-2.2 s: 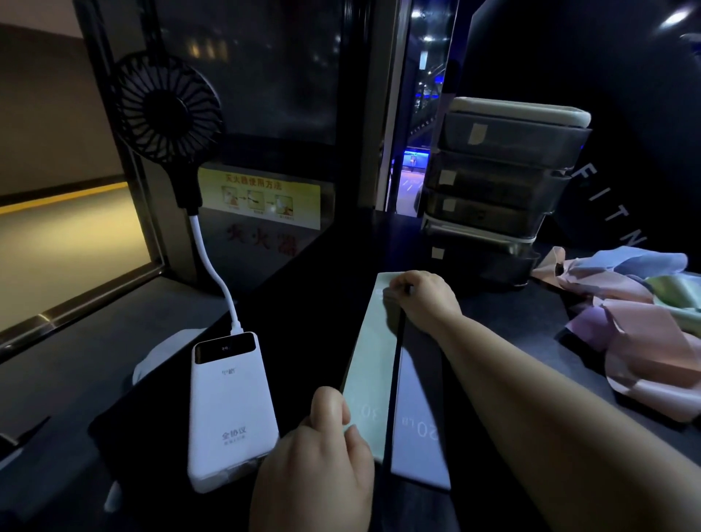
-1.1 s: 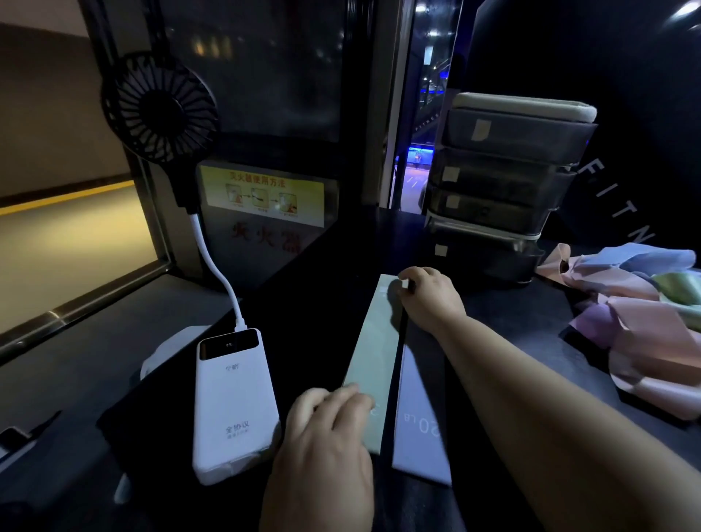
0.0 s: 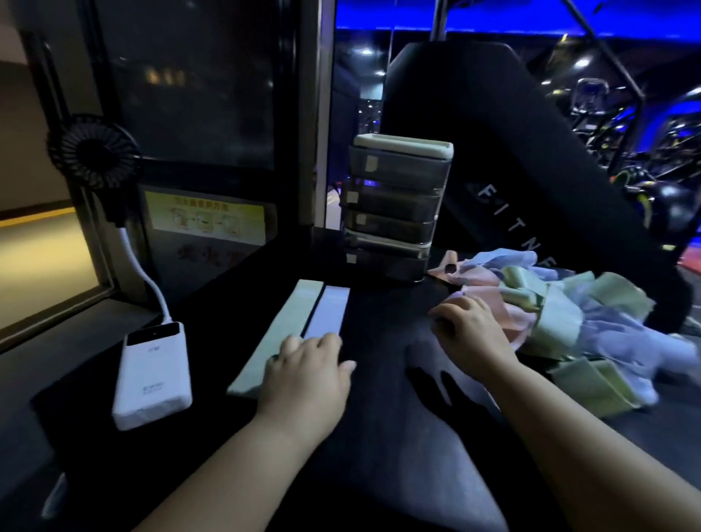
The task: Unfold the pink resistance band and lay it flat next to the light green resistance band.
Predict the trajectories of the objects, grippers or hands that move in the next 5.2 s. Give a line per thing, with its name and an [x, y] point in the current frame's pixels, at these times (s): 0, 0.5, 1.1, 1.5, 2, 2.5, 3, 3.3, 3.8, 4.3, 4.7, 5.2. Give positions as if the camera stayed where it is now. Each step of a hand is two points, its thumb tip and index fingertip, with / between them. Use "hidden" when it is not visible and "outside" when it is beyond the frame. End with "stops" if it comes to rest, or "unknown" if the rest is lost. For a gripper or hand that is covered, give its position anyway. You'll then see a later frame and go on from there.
pink resistance band: [495, 309] [489, 317] [488, 308] [487, 304] [492, 300] [495, 294] [492, 319] [474, 326] [457, 336] [458, 345] [474, 361] [470, 356]
left hand: [354, 353]/[340, 339] [482, 350]/[466, 337] [466, 321]/[462, 328] [455, 302]/[460, 305] [488, 300]/[491, 298] [508, 314]/[511, 308] [505, 321]/[502, 323] [474, 317]/[474, 312] [457, 305]/[467, 308] [461, 310]/[464, 306] [511, 321]/[483, 306] [479, 309]/[481, 312]
right hand: [435, 323]/[431, 327] [497, 332]/[504, 307] [515, 303]/[516, 302] [510, 302]/[523, 284] [470, 320]/[485, 286] [518, 285]/[505, 286] [542, 282]/[536, 295] [523, 292]/[525, 302] [488, 312]/[495, 294] [483, 311]/[488, 310] [492, 306]/[495, 317] [498, 304]/[486, 317]

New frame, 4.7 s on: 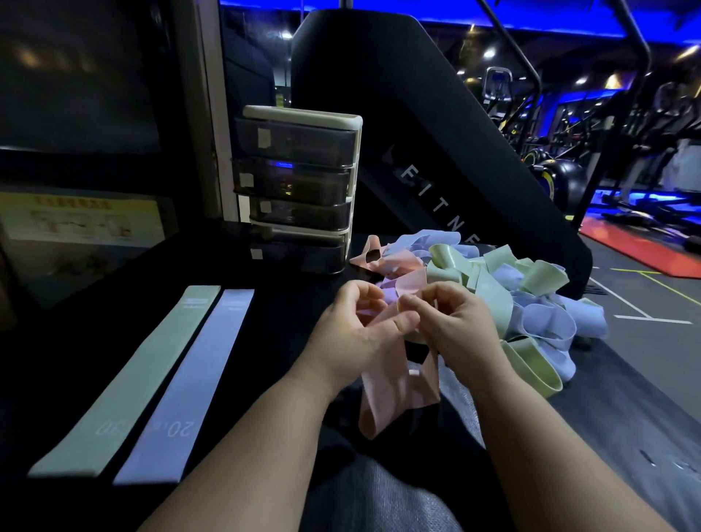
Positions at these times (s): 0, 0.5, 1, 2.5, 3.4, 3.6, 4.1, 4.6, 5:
pink resistance band: [389, 362] [385, 355] [388, 370] [368, 340] [397, 328] [396, 334] [400, 335] [399, 341] [388, 302]
left hand: [419, 312]/[392, 296] [389, 300]/[392, 303] [403, 310]/[404, 312] [354, 284]/[350, 282] [330, 288]/[325, 266] [338, 293]/[348, 284] [349, 301]/[359, 281] [340, 285]/[345, 280] [312, 279]/[322, 277]
right hand: [401, 296]/[407, 307] [406, 292]/[398, 308] [406, 290]/[401, 311] [418, 287]/[415, 286] [411, 343]/[413, 268] [394, 338]/[400, 279] [419, 302]/[427, 290] [419, 303]/[416, 297] [478, 269]/[477, 276]

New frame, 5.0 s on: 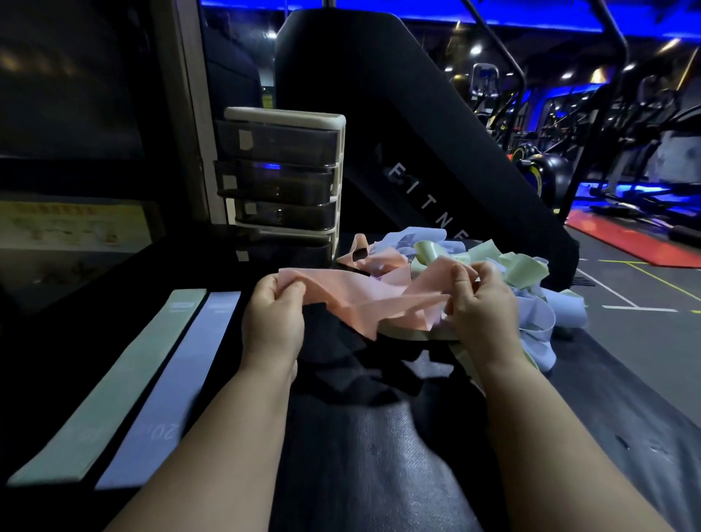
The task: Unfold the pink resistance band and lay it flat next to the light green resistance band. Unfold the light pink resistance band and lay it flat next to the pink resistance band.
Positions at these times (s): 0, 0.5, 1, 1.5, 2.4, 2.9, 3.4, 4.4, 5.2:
pink resistance band: [370, 299] [405, 291] [344, 363] [248, 386] [208, 367] [210, 370] [208, 372] [208, 372] [234, 362]
light pink resistance band: [427, 300] [427, 300] [427, 300] [427, 300] [427, 300] [427, 300] [427, 300] [427, 300] [396, 294]
left hand: [294, 279]/[304, 276] [293, 295]/[305, 291] [251, 415]/[259, 418] [223, 449]/[211, 452] [182, 452]/[166, 469] [177, 449]/[164, 460] [177, 447]/[162, 463] [183, 454]/[187, 432] [279, 384]/[284, 360]
right hand: [458, 263]/[458, 271] [510, 257]/[504, 267] [444, 263]/[444, 273] [320, 266]/[319, 276] [262, 301]/[255, 298] [254, 297]/[253, 294] [265, 301]/[252, 300] [254, 294]/[254, 289] [379, 296]/[383, 285]

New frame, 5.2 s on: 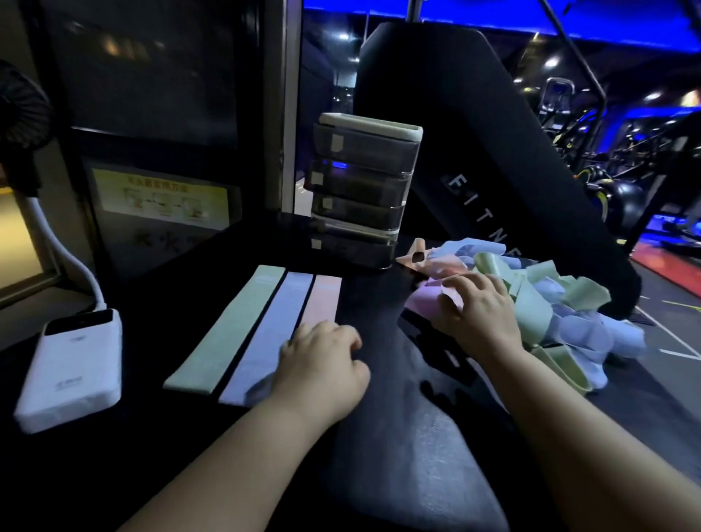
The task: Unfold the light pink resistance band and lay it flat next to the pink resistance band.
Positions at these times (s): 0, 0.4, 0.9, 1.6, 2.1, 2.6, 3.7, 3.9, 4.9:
light pink resistance band: [450, 298] [455, 297] [456, 287] [443, 293] [479, 274] [483, 281] [465, 287] [461, 291] [489, 242]
left hand: [359, 353]/[362, 335] [447, 303]/[441, 309] [456, 277]/[455, 286] [440, 275]/[444, 281] [472, 291]/[480, 287] [472, 275]/[473, 272] [432, 246]/[436, 236] [441, 267]/[442, 236] [460, 215]/[463, 189]
right hand: [443, 295]/[446, 287] [471, 301]/[475, 295] [472, 285]/[478, 284] [454, 304]/[456, 291] [496, 267]/[482, 269] [513, 256]/[496, 266] [517, 260]/[501, 266] [509, 271]/[494, 278] [591, 218]/[570, 221]

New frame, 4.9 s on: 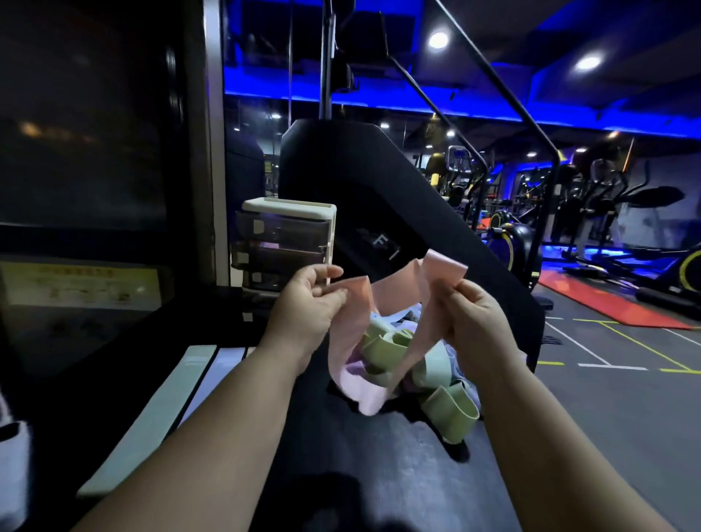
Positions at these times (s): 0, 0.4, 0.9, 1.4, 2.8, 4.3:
light pink resistance band: [389, 302] [413, 393] [386, 417] [371, 425] [351, 401] [353, 341]
left hand: [345, 291]/[343, 272] [367, 389]/[380, 377] [379, 344]/[357, 325] [344, 326]/[349, 320] [353, 263]/[362, 285] [348, 423]/[347, 397]
right hand: [437, 284]/[424, 288] [446, 331]/[432, 334] [401, 350]/[385, 336] [387, 344]/[378, 335] [344, 262]/[379, 267] [388, 207]/[387, 226]

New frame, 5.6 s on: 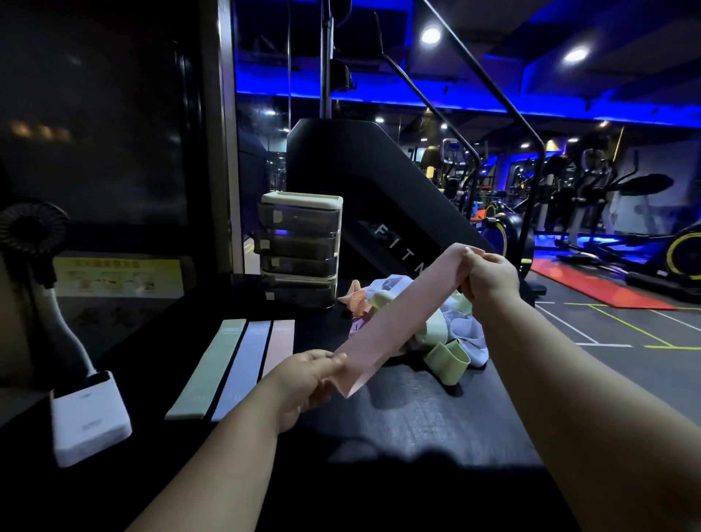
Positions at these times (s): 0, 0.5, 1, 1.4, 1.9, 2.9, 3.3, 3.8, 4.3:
light pink resistance band: [402, 320] [401, 334] [371, 329] [363, 349] [346, 362] [288, 354] [281, 363] stops
left hand: [346, 355]/[349, 362] [339, 392]/[325, 378] [302, 365]/[303, 358] [285, 366]/[284, 357] [288, 425]/[296, 408] [271, 382]/[265, 386] [272, 390]/[261, 398] [264, 389]/[252, 406] [265, 400]/[243, 408]
right hand: [464, 252]/[465, 259] [453, 264]/[456, 266] [448, 271]/[442, 286] [433, 307]/[434, 300] [392, 299]/[403, 291] [308, 299]/[297, 295] [291, 324]/[289, 317] [290, 327]/[273, 324] [294, 330]/[280, 324]

